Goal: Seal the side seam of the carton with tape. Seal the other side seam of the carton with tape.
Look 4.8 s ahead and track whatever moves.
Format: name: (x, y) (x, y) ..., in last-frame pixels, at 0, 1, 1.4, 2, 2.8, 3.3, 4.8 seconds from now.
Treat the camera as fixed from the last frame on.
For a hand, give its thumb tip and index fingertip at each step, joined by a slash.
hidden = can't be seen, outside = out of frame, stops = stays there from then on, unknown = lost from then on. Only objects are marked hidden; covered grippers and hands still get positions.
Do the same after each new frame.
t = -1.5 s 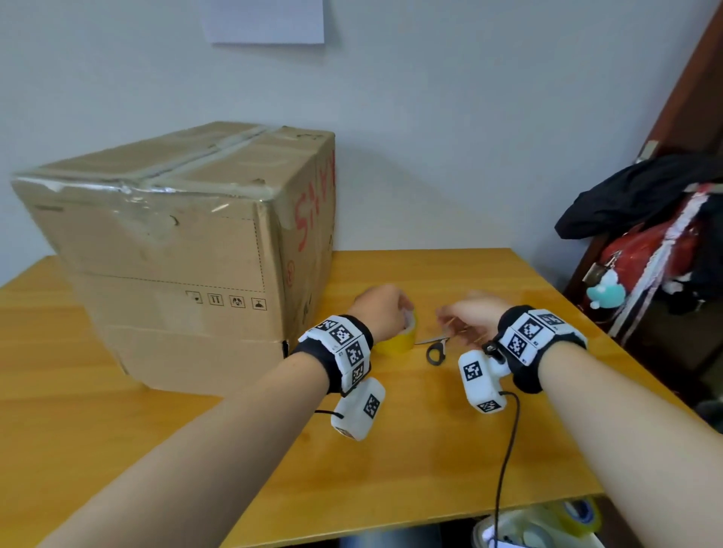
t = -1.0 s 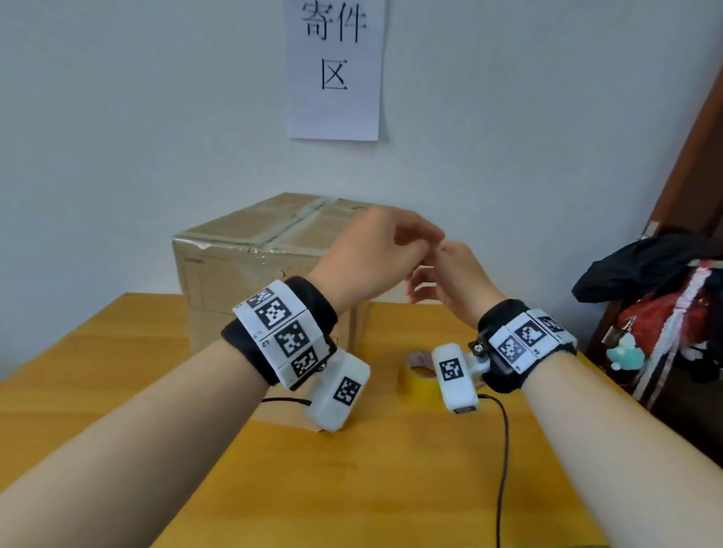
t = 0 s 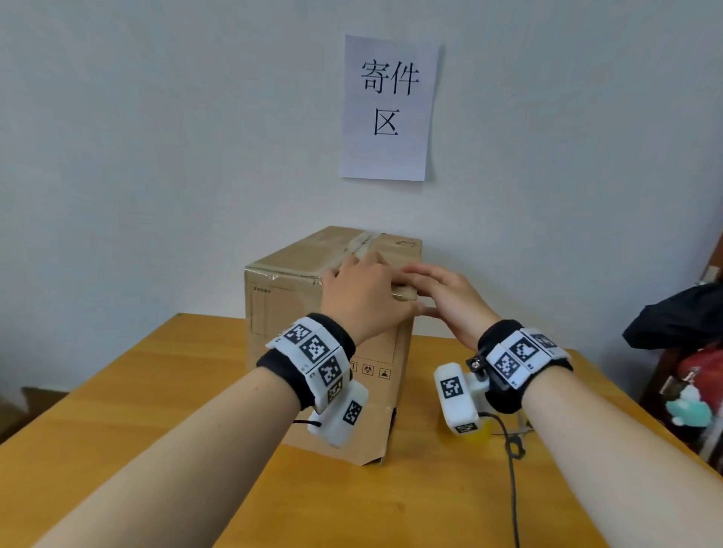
brown cardboard carton: (336, 333) (293, 330) (309, 326) (323, 333) (343, 341) (365, 348) (409, 336)
left hand: (426, 301)/(411, 280) (303, 267)/(280, 264) (326, 259)/(267, 247) (359, 269)/(330, 277) (368, 310)/(374, 284) (344, 316)/(358, 300) (411, 293)/(379, 284)
right hand: (412, 274)/(399, 266) (361, 263)/(363, 251) (395, 253)/(391, 272) (407, 259)/(405, 288) (404, 268)/(396, 289) (422, 266)/(446, 308) (470, 421)/(468, 415)

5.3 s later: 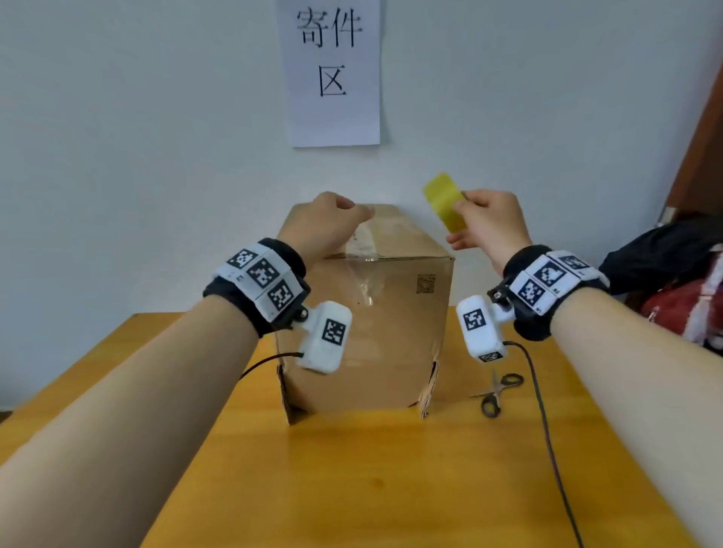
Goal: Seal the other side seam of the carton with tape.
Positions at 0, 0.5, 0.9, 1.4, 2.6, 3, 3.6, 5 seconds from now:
yellow tape roll: (447, 202) (366, 206) (358, 204) (373, 208) (360, 197) (360, 193) (370, 188) (353, 203)
left hand: (376, 201)/(359, 210) (357, 181)/(360, 204) (349, 183)/(337, 186) (349, 198)/(341, 202) (324, 189)/(335, 203) (326, 178)/(333, 199) (345, 179)/(354, 203) (354, 185)/(327, 190)
right hand: (457, 204)/(448, 203) (368, 185)/(373, 217) (370, 200)/(367, 212) (370, 197)/(380, 202) (374, 186)/(381, 187) (380, 177)/(379, 185) (399, 164)/(379, 180) (357, 191)/(361, 190)

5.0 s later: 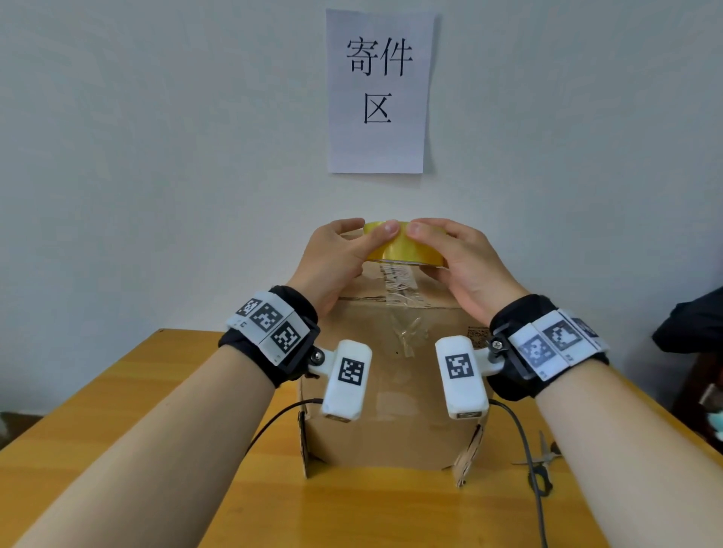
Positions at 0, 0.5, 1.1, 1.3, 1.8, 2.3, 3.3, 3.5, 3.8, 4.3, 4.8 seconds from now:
yellow tape roll: (404, 244) (387, 254) (382, 257) (384, 257) (379, 255) (377, 249) (391, 242) (397, 246) (388, 245) (378, 245) (376, 244)
left hand: (402, 221)/(368, 222) (408, 244)/(359, 216) (408, 247)/(354, 218) (409, 249)/(354, 217) (405, 240)/(350, 215) (404, 238)/(349, 211) (393, 214)/(369, 213) (405, 228)/(374, 213) (408, 237)/(364, 210) (407, 240)/(355, 207) (407, 241)/(355, 209)
right hand: (404, 226)/(407, 224) (421, 231)/(424, 221) (416, 243)/(422, 233) (415, 244)/(423, 233) (413, 243)/(419, 234) (412, 244)/(418, 236) (411, 237)/(411, 230) (407, 236)/(408, 232) (410, 221)/(425, 214) (409, 230)/(423, 233) (407, 231)/(418, 238)

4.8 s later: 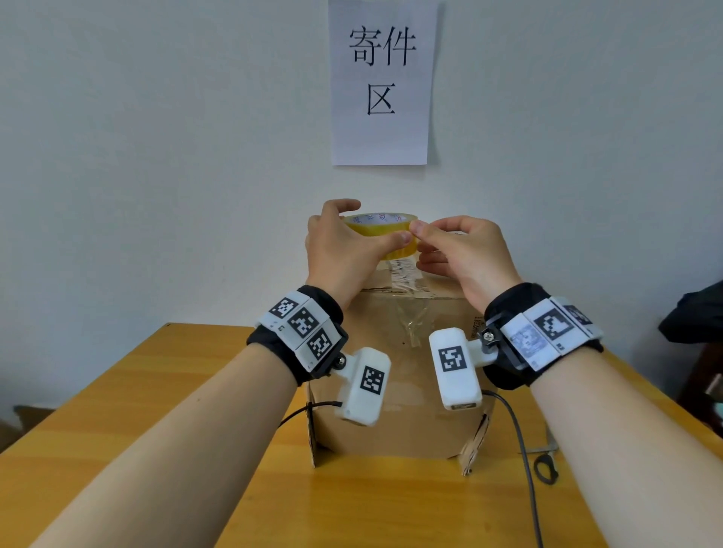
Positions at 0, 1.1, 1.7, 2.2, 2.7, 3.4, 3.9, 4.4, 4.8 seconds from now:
yellow tape roll: (382, 235) (397, 229) stops
left hand: (413, 231)/(360, 200) (404, 212)/(376, 190) (403, 219)/(375, 198) (409, 228)/(377, 198) (408, 223)/(377, 200) (409, 221)/(378, 200) (410, 222)/(377, 200) (410, 220)/(375, 199) (409, 210)/(372, 202)
right hand: (413, 222)/(424, 229) (420, 224)/(408, 218) (428, 236)/(406, 220) (431, 231)/(417, 230) (434, 242)/(413, 226) (427, 234)/(413, 227) (430, 246)/(412, 229) (429, 244)/(423, 233) (415, 228)/(410, 227)

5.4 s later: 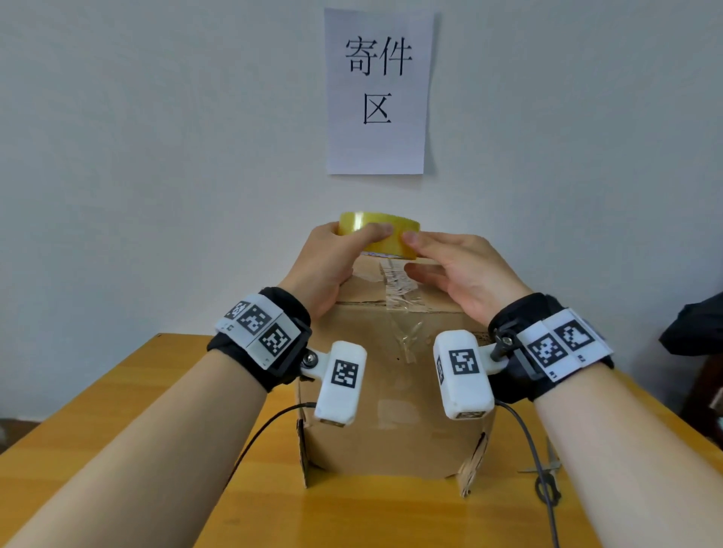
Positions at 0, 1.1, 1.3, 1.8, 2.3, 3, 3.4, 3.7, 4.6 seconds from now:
yellow tape roll: (380, 234) (399, 244) (394, 238) (395, 243) (389, 245) (397, 252) stops
left hand: (391, 228)/(386, 234) (374, 207)/(390, 239) (373, 202)/(382, 241) (393, 218)/(389, 250) (397, 218)/(388, 243) (409, 229)/(397, 242) (407, 223)/(397, 235) (409, 224)/(398, 237) (412, 227)/(398, 239)
right hand: (406, 232)/(400, 237) (406, 237)/(403, 240) (413, 234)/(407, 239) (405, 235)/(400, 230) (414, 245)/(405, 227) (418, 261)/(394, 245) (416, 259)/(396, 244) (418, 262)/(396, 246) (419, 266)/(397, 249)

